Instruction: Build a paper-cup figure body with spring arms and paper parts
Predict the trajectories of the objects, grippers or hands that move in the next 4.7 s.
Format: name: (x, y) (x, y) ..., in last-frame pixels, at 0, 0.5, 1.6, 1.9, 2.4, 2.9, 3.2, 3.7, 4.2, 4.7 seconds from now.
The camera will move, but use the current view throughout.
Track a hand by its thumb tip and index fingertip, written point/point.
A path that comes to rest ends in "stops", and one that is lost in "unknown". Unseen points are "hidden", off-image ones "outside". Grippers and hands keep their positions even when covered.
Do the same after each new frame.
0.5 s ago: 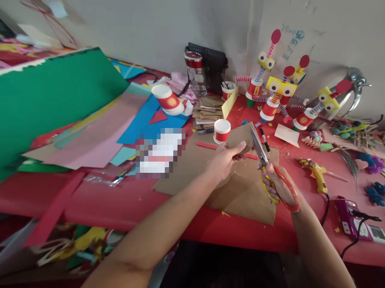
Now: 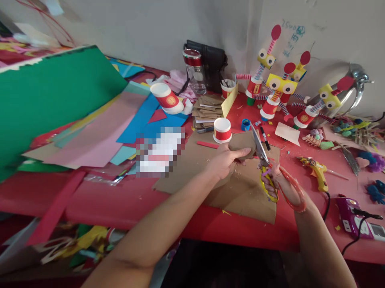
scissors with red and yellow handles: (267, 165) (268, 166) (268, 166) (268, 166) (266, 165) (268, 167) (269, 167) (269, 167) (269, 167) (276, 158)
brown cardboard circle piece: (242, 145) (241, 145) (244, 147) (241, 147) (239, 146) (243, 150) (241, 150) (239, 147) (240, 149) (230, 141)
left hand: (256, 151)/(247, 146) (253, 152)/(245, 148) (253, 150)/(244, 149) (251, 151)/(242, 148) (251, 142)/(244, 139) (256, 151)/(248, 146) (253, 154)/(247, 145) (249, 142)/(242, 140) (254, 149)/(245, 144) (244, 143)/(238, 138)
right hand: (268, 163)/(261, 173) (265, 162)/(258, 171) (267, 164)/(259, 172) (265, 164)/(261, 174) (262, 164)/(260, 174) (268, 166)/(260, 174) (267, 169)/(259, 175) (263, 168)/(263, 176) (265, 169)/(259, 174) (277, 156)/(267, 164)

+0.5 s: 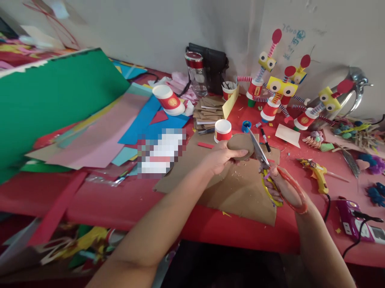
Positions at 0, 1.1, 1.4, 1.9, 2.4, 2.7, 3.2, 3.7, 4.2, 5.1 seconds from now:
scissors with red and yellow handles: (268, 167) (268, 167) (268, 168) (266, 167) (268, 169) (270, 168) (269, 168) (269, 169) (276, 159) (290, 154)
brown cardboard circle piece: (241, 146) (244, 149) (242, 149) (239, 148) (243, 151) (241, 151) (239, 149) (241, 151) (230, 142) (202, 180)
brown cardboard offcut: hidden hidden hidden hidden hidden hidden hidden hidden (252, 161) (223, 157)
left hand: (254, 154)/(245, 150) (253, 152)/(245, 150) (251, 153)/(243, 149) (251, 144)/(244, 141) (257, 153)/(249, 148) (253, 156)/(247, 147) (250, 144)/(242, 142) (254, 151)/(246, 145) (245, 145)/(238, 140) (223, 180)/(218, 181)
right hand: (265, 164)/(259, 173) (267, 165)/(259, 174) (265, 166)/(261, 176) (262, 165)/(260, 175) (268, 167)/(260, 176) (267, 170)/(259, 176) (264, 170)/(263, 178) (265, 171)/(259, 175) (277, 158)/(268, 165) (290, 146)/(281, 153)

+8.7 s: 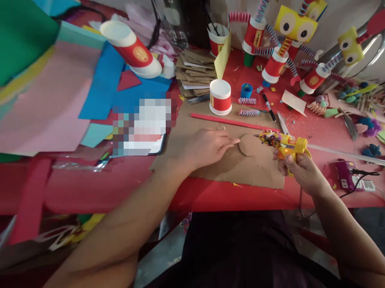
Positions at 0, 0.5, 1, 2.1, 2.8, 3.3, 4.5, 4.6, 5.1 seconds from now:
yellow hot glue gun: (288, 144) (277, 135) (276, 135) (281, 136) (284, 140) (288, 146) (284, 154) (283, 156) (280, 155)
left hand: (231, 143)/(239, 142) (243, 155)/(251, 151) (242, 157)/(251, 152) (242, 156)/(250, 153) (242, 157)/(251, 154) (239, 156)/(250, 152) (235, 154)/(249, 153) (231, 153)/(249, 152) (228, 150)/(246, 147)
right hand: (285, 153)/(279, 166) (277, 140)/(280, 160) (273, 139)/(279, 158) (275, 141)/(283, 159) (276, 146)/(287, 160) (280, 153)/(290, 166) (278, 163)/(291, 173) (277, 163)/(290, 173) (275, 164)/(288, 174)

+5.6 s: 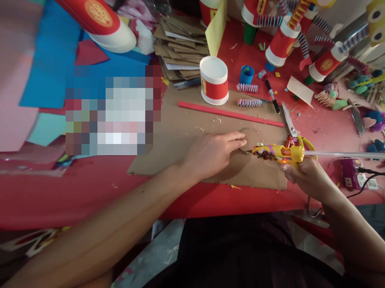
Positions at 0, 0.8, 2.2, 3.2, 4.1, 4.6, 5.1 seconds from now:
yellow hot glue gun: (282, 153) (277, 146) (270, 130) (269, 130) (271, 122) stops
left hand: (226, 147)/(245, 144) (215, 127)/(226, 126) (267, 183)/(259, 154) (268, 180)/(260, 149) (264, 177)/(260, 146) stops
right hand: (275, 161)/(290, 173) (270, 153)/(283, 166) (265, 136)/(279, 152) (263, 134)/(274, 147) (263, 128)/(282, 143) (263, 128)/(276, 143) (266, 126)/(284, 144)

